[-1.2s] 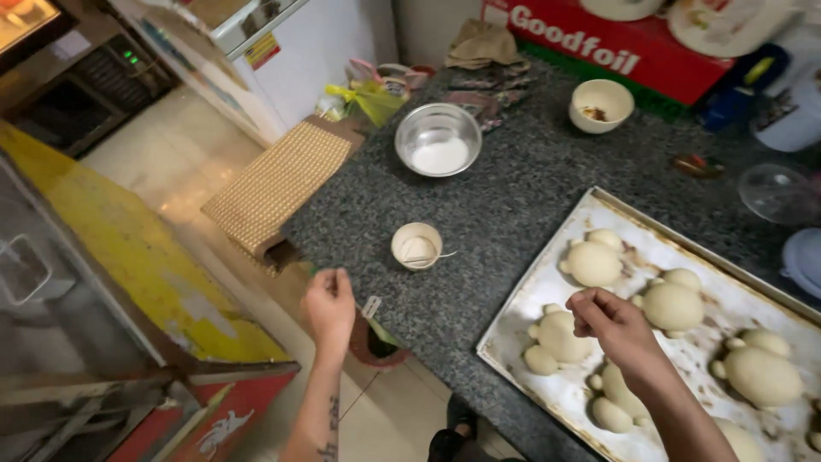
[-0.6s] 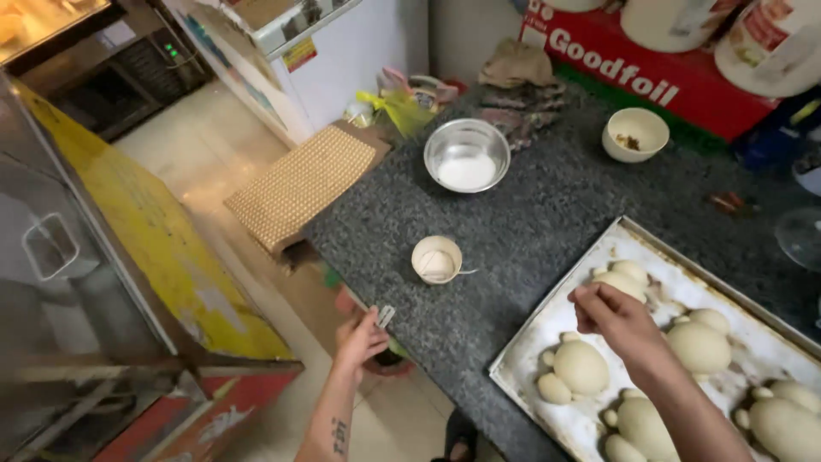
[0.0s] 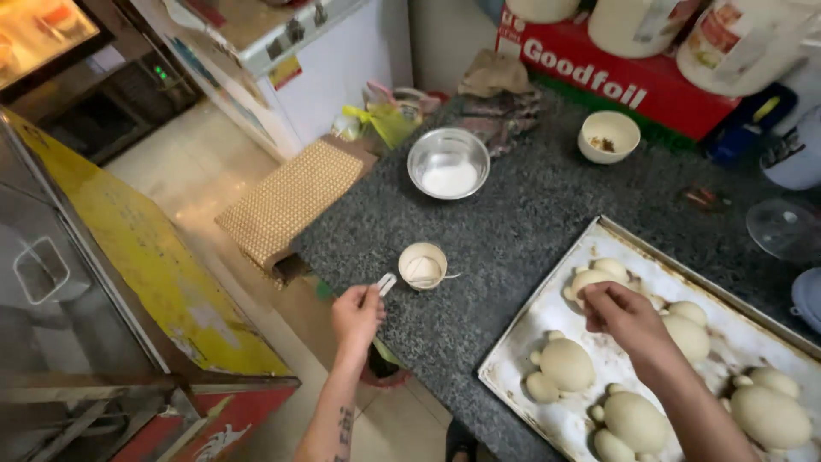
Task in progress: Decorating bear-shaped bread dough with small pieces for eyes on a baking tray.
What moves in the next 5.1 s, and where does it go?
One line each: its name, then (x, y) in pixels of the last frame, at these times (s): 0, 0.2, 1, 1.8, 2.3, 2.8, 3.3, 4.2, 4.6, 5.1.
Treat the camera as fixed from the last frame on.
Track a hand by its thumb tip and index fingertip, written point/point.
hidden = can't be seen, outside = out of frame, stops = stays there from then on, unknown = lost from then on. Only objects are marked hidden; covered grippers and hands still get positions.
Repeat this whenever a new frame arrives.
small cream paper cup: (422, 266) (422, 266) (491, 196) outside outside hidden hidden hidden hidden hidden
left hand: (373, 291)/(378, 293) (404, 270)/(404, 271) (475, 224)/(473, 219) outside outside outside outside outside outside outside
right hand: (591, 290)/(579, 302) (607, 295)/(593, 308) (773, 283)/(742, 289) outside outside outside outside outside outside outside

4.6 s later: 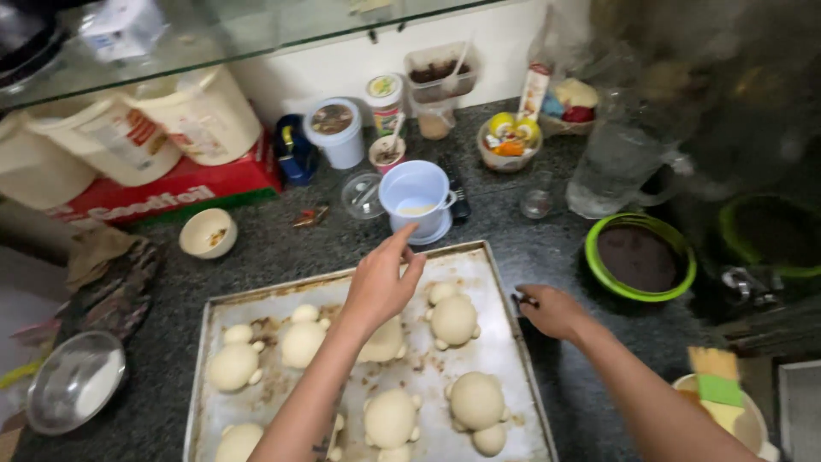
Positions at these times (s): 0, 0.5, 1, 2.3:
left hand: (419, 262)/(417, 229) (541, 134)/(549, 111) (561, 26)/(551, 31) (558, 15)/(547, 28)
right hand: (524, 305)/(517, 287) (517, 289)/(528, 266) (658, 115)/(639, 110) (679, 125)/(674, 116)

